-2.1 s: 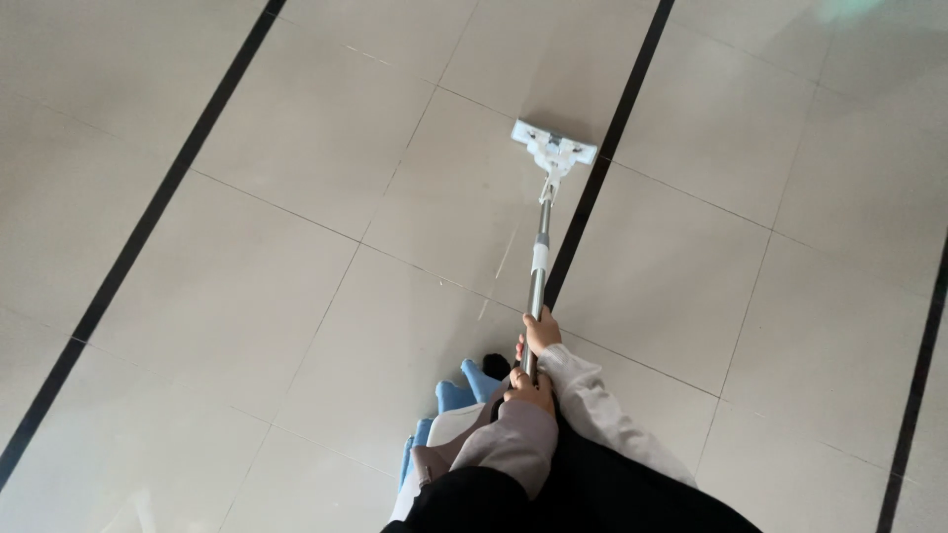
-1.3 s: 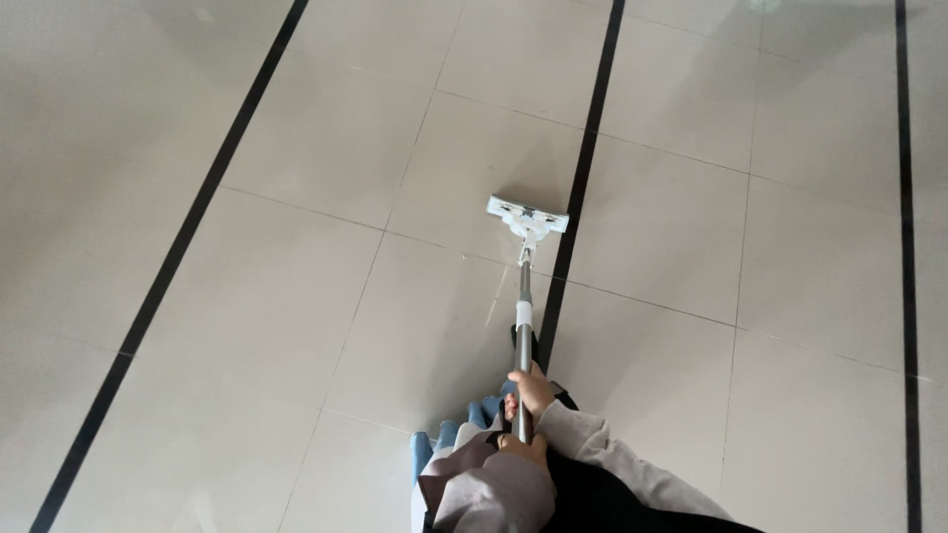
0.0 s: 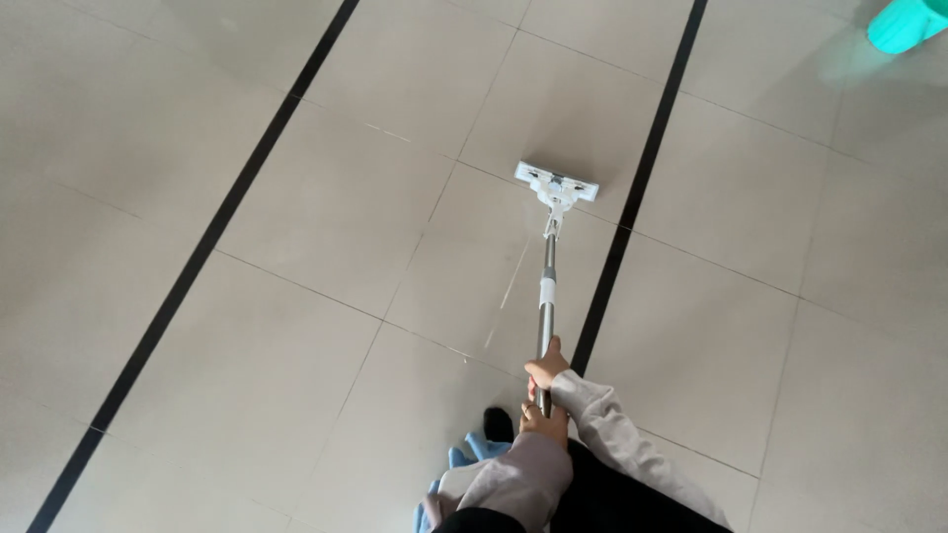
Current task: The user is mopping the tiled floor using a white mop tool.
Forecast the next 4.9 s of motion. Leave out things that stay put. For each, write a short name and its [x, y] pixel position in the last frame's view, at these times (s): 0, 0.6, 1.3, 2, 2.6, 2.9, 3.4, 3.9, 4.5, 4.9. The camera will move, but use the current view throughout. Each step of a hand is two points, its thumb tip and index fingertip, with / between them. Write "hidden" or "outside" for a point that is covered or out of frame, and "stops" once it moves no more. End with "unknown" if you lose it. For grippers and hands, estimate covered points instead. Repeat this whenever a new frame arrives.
white mop with metal handle: [547, 292] [528, 309] [498, 350] [530, 270] [533, 280] [510, 287] [508, 305] [507, 304] [507, 298] [500, 301]
left hand: [561, 438]/[560, 407] [536, 453]/[499, 429] [454, 520]/[443, 495] [518, 423]/[527, 406] [527, 432]/[532, 416] [523, 440]/[525, 423] [508, 459]/[509, 460] [511, 482]/[516, 457] [511, 432]/[476, 415] [510, 463]/[494, 427]
right hand: [530, 363]/[550, 339] [510, 361]/[514, 362] [456, 409]/[459, 414] [499, 346]/[510, 338] [503, 361]/[526, 339] [492, 361]/[507, 350] [480, 380]/[496, 364] [482, 390]/[507, 362] [489, 360]/[493, 360] [483, 365]/[487, 359]

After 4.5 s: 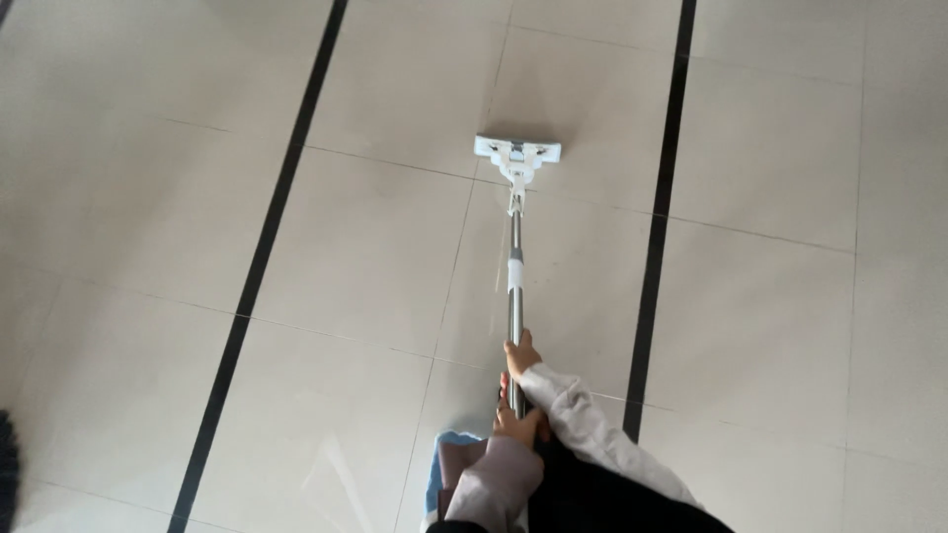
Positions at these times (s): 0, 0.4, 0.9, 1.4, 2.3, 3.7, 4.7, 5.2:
white mop with metal handle: [515, 274] [510, 278] [506, 288] [511, 267] [512, 275] [540, 261] [532, 254] [550, 254]
left hand: [540, 406]/[505, 393] [543, 437]/[524, 403] [527, 424]/[502, 415] [539, 411]/[501, 390] [532, 452]/[542, 423] [554, 445]/[566, 435] [557, 422]/[557, 389] [561, 405]/[569, 386]
right hand: [506, 340]/[512, 338] [504, 344]/[507, 337] [496, 344]/[493, 354] [495, 332]/[504, 337] [501, 331]/[511, 313] [526, 317]/[532, 302] [526, 311]/[543, 292] [545, 307]/[547, 306]

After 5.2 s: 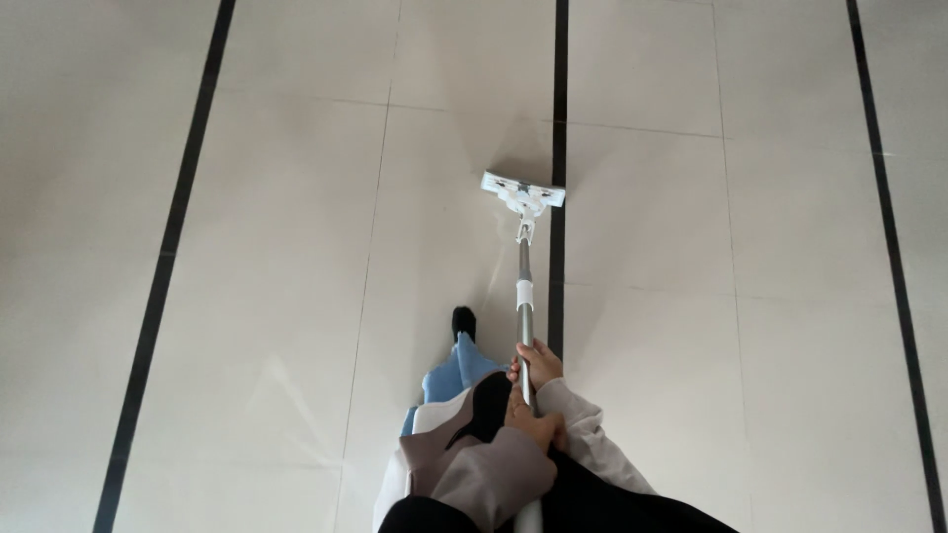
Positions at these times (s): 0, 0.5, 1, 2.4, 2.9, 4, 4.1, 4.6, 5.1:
left hand: [551, 459]/[558, 438] [561, 468]/[569, 440] [553, 471]/[565, 435] [557, 417]/[507, 393] [560, 414]/[513, 394] [578, 413]/[528, 383] [577, 410]/[530, 380] [554, 464]/[570, 440] [557, 456]/[568, 422]
right hand: [518, 343]/[519, 339] [518, 348]/[515, 347] [510, 349]/[511, 332] [508, 356]/[521, 331] [509, 349]/[521, 321] [531, 339]/[545, 309] [530, 335]/[544, 308] [516, 339]/[522, 318] [512, 341]/[515, 325]

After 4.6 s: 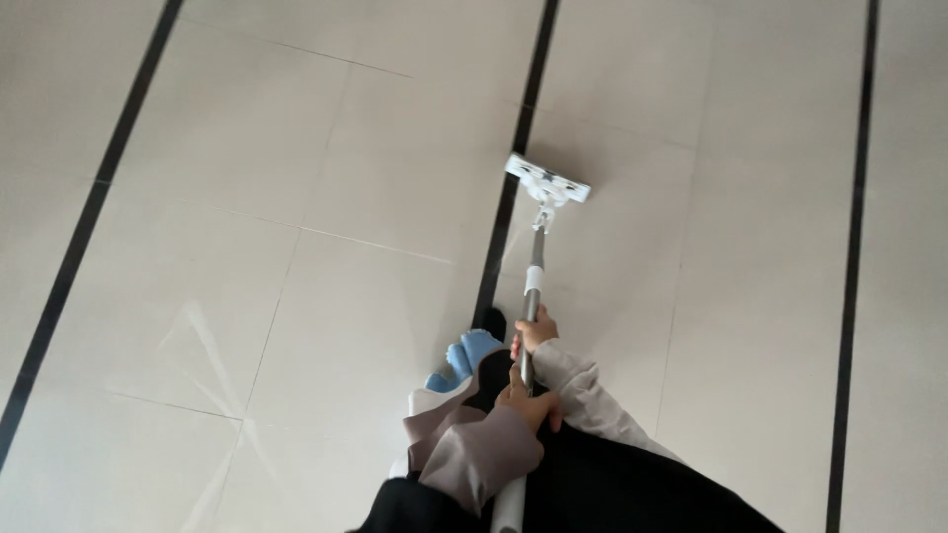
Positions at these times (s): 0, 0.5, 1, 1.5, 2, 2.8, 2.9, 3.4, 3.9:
white mop with metal handle: [533, 278] [531, 274] [532, 284] [533, 283] [536, 282] [533, 285] [532, 287] [538, 290] [550, 291]
left hand: [538, 448]/[559, 427] [546, 437]/[563, 407] [541, 435]/[556, 403] [557, 431]/[549, 402] [554, 421]/[551, 413] [554, 406]/[527, 380] [552, 401]/[522, 378] [558, 401]/[508, 365] [556, 446]/[575, 419]
right hand: [518, 324]/[527, 304] [515, 322]/[521, 309] [514, 328]/[516, 325] [521, 324]/[526, 322] [524, 329]/[529, 327] [527, 326]/[540, 313] [526, 329]/[535, 311] [519, 330]/[532, 316] [529, 335]/[537, 321]

